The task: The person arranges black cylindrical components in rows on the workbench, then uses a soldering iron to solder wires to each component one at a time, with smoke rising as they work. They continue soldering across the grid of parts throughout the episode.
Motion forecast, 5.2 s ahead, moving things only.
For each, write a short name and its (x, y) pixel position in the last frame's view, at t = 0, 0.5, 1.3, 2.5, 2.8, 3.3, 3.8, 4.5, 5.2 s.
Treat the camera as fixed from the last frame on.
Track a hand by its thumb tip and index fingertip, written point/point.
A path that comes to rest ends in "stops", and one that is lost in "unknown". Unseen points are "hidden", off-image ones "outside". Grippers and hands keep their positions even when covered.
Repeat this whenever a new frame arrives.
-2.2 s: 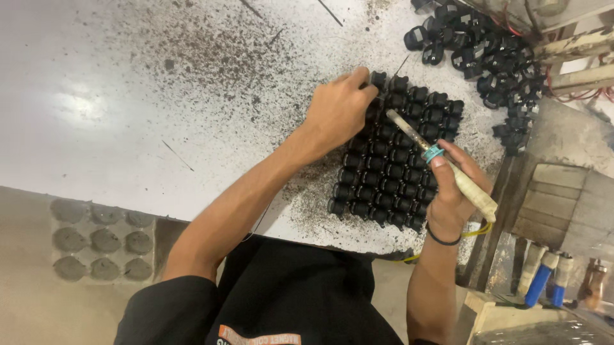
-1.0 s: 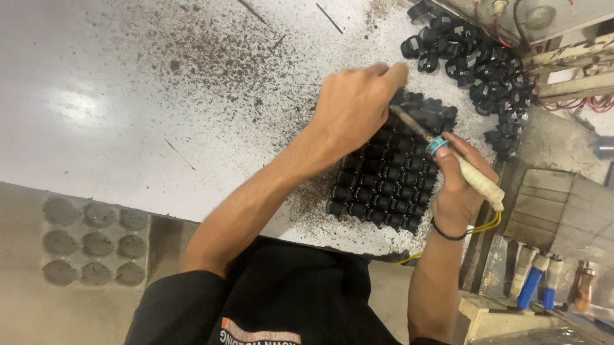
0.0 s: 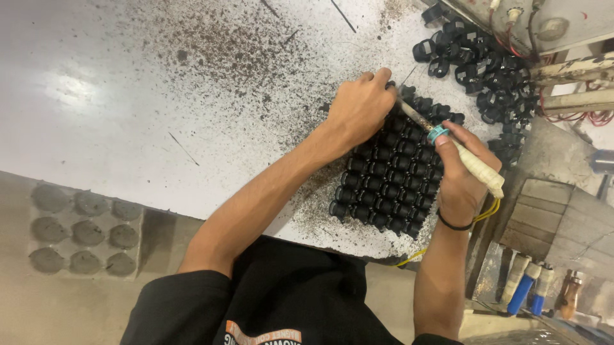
soldering iron with teal collar and yellow cord: (438, 134) (437, 133) (488, 219) (499, 274) (507, 266) (507, 267) (507, 267) (507, 267) hidden
soldering iron with cream taped handle and green cord: (520, 263) (520, 263) (520, 263) (520, 263) (520, 263) (508, 296) (449, 255) (371, 256) (373, 262)
left hand: (378, 104)/(384, 97) (380, 105)/(389, 97) (440, 40)/(468, 40) (346, 259)/(346, 258) (344, 257)/(347, 258) (351, 259)/(353, 259) (415, 257)/(419, 256) (312, 207)/(323, 200) (319, 221)/(329, 209)
right hand: (440, 139)/(445, 124) (440, 137)/(445, 123) (471, 215)/(483, 203) (459, 265)/(471, 265) (473, 251)/(484, 251) (473, 292)/(485, 295) (396, 266)/(414, 262) (370, 266)/(366, 248) (364, 280)/(364, 262)

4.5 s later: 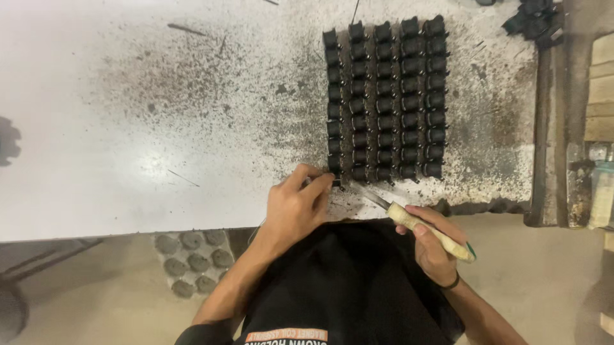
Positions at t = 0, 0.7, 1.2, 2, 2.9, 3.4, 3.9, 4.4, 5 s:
soldering iron with cream taped handle and green cord: (399, 215) (391, 221) (392, 223) (389, 223) (391, 204) (397, 201) (390, 202) (388, 202) (401, 185)
left hand: (324, 186)/(330, 175) (336, 197)/(340, 182) (333, 201)/(338, 184) (334, 195)/(338, 182) (338, 182)/(342, 168) (336, 181)/(341, 165) (339, 180)/(341, 164) (338, 181)/(343, 164) (325, 156)/(337, 131)
right hand: (419, 225)/(410, 207) (407, 242)/(404, 222) (416, 247)/(413, 228) (411, 250)/(409, 231) (416, 229)/(412, 208) (421, 227)/(419, 206) (420, 227)/(417, 204) (418, 228)/(416, 208) (433, 210)/(431, 189)

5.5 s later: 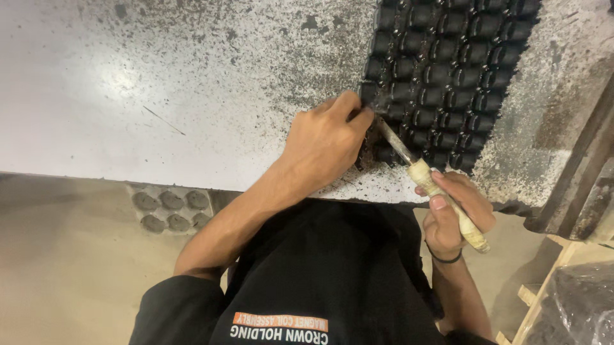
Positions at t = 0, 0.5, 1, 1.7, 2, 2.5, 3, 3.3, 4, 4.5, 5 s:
soldering iron with cream taped handle and green cord: (421, 173) (427, 172) (420, 173) (448, 164) (429, 156) (431, 154) (432, 153) (435, 150) (442, 148) (439, 142) (439, 135)
left hand: (357, 130)/(366, 115) (359, 131)/(363, 119) (357, 123)/(363, 113) (350, 138)/(374, 111) (349, 108)/(371, 81) (363, 110)/(369, 96) (365, 113)/(367, 102) (362, 109)/(370, 95) (359, 112)/(375, 91) (364, 90)/(376, 73) (369, 84)/(378, 74)
right hand: (437, 198)/(440, 178) (444, 200)/(444, 177) (441, 199)/(442, 177) (473, 194)/(474, 168) (449, 183)/(453, 160) (455, 177)/(453, 157) (458, 178)/(458, 157) (461, 178)/(463, 157) (476, 174)/(476, 152) (463, 168)/(462, 148) (463, 158)/(461, 139)

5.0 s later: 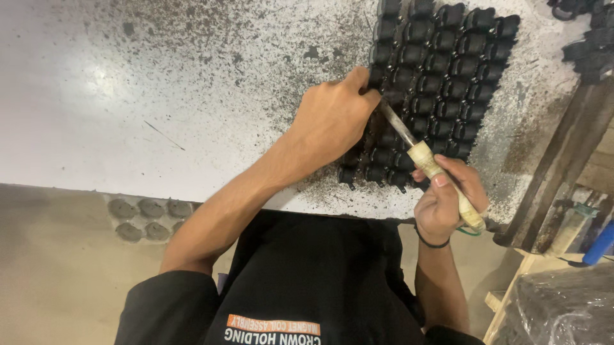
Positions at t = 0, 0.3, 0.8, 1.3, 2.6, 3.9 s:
soldering iron with cream taped handle and green cord: (422, 156) (423, 155) (422, 163) (419, 153) (423, 134) (458, 128)
left hand: (360, 107)/(368, 98) (361, 112)/(365, 105) (361, 113)/(365, 105) (362, 105)/(367, 98) (363, 84)/(369, 76) (378, 78)/(386, 68)
right hand: (443, 179)/(442, 160) (446, 176)/(443, 159) (447, 188)/(448, 169) (439, 178)/(441, 159) (443, 151)/(442, 134) (474, 149)/(472, 129)

